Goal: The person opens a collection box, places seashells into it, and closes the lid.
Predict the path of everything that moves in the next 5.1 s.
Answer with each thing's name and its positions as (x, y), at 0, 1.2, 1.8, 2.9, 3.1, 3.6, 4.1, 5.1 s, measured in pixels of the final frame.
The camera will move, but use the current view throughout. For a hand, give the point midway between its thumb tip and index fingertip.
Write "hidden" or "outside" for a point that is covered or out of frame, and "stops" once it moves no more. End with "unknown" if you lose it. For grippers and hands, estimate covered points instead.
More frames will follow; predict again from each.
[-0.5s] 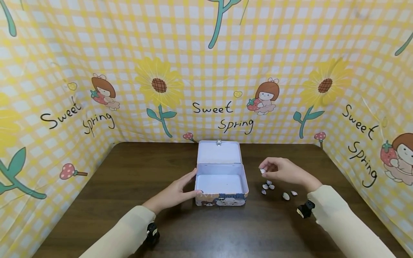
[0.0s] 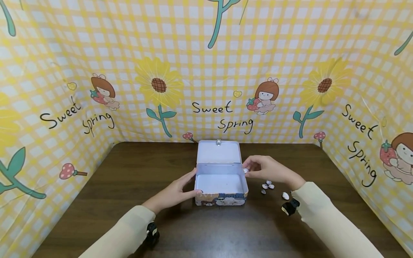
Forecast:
small white seashell: (246, 171) (216, 173) (211, 176) (204, 181) stops
right hand: (237, 171) (207, 174) (203, 177) (205, 175) (207, 174) (219, 174) (232, 173) (259, 184)

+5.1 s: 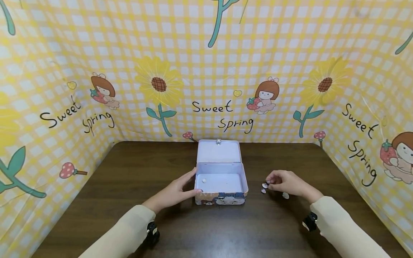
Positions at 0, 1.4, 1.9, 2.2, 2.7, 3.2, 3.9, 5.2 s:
white seashell with dark edge: hidden (272, 186) (272, 186) (272, 186) (270, 180) (264, 173) (243, 169) (216, 175)
right hand: (259, 183) (261, 186) (262, 186) (262, 186) (261, 181) (254, 174) (233, 170) (207, 176)

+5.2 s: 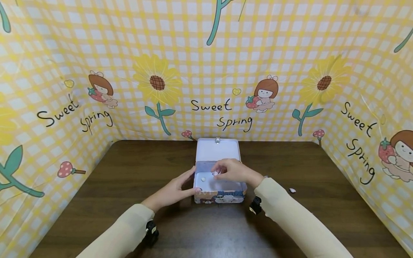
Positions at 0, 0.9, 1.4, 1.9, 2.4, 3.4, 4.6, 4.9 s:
white seashell with dark edge: (215, 173) (202, 183) stops
right hand: (206, 174) (206, 174) (210, 172) (221, 168) (236, 169) (256, 174) (258, 178) (258, 178)

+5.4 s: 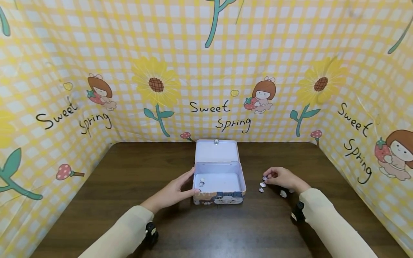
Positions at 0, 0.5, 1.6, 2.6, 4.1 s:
purple-gray seashell: (265, 178) (266, 175) (250, 167) (223, 169) (217, 179)
right hand: (256, 178) (257, 175) (241, 167) (214, 171) (205, 177)

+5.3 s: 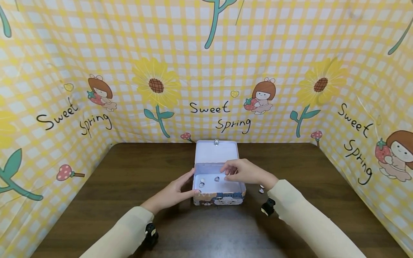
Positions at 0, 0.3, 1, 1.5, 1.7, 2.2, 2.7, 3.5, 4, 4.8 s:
white oval seashell: (262, 185) (262, 185) (262, 185) (262, 185) (262, 185) (263, 185) (263, 186) (263, 186) (263, 185) (259, 175)
right hand: (216, 175) (224, 173) (244, 173) (252, 179) (255, 182) (255, 185) (254, 186) (255, 186) (254, 186) (250, 175)

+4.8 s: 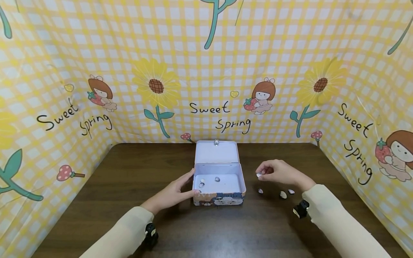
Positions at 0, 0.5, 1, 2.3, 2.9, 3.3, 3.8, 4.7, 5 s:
white oval seashell: (259, 175) (253, 171) (238, 171) (216, 177) hidden hidden hidden hidden hidden
right hand: (250, 176) (244, 172) (230, 171) (210, 177) (208, 177) (210, 177) (217, 175) (238, 176) (244, 178)

